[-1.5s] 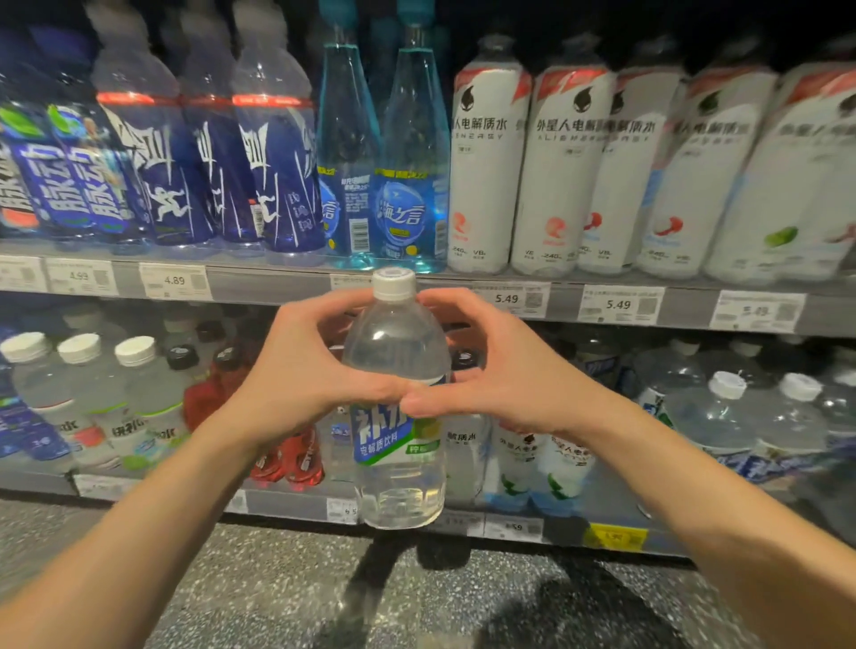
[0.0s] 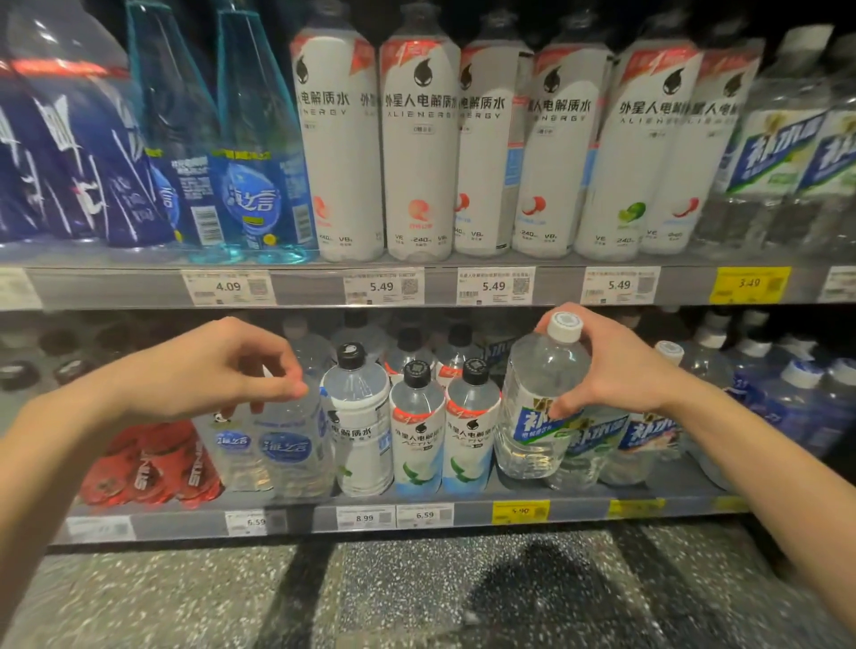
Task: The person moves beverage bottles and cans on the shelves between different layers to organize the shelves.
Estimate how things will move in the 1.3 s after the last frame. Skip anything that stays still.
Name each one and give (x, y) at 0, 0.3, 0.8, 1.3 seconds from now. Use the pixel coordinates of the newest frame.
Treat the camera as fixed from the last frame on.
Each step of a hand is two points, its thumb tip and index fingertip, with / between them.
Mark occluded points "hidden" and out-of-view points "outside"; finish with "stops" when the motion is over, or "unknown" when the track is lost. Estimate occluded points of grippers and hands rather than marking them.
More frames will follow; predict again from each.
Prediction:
clear water bottle with white cap and blue-green label: (540, 401) (530, 415) (520, 427) (520, 428)
left hand: (309, 387)/(302, 393) (296, 401)/(292, 404) (217, 400)/(204, 357) (257, 371)/(221, 381)
right hand: (550, 418)/(539, 339) (532, 432)/(531, 359) (529, 445)/(526, 361) (537, 441)/(518, 360)

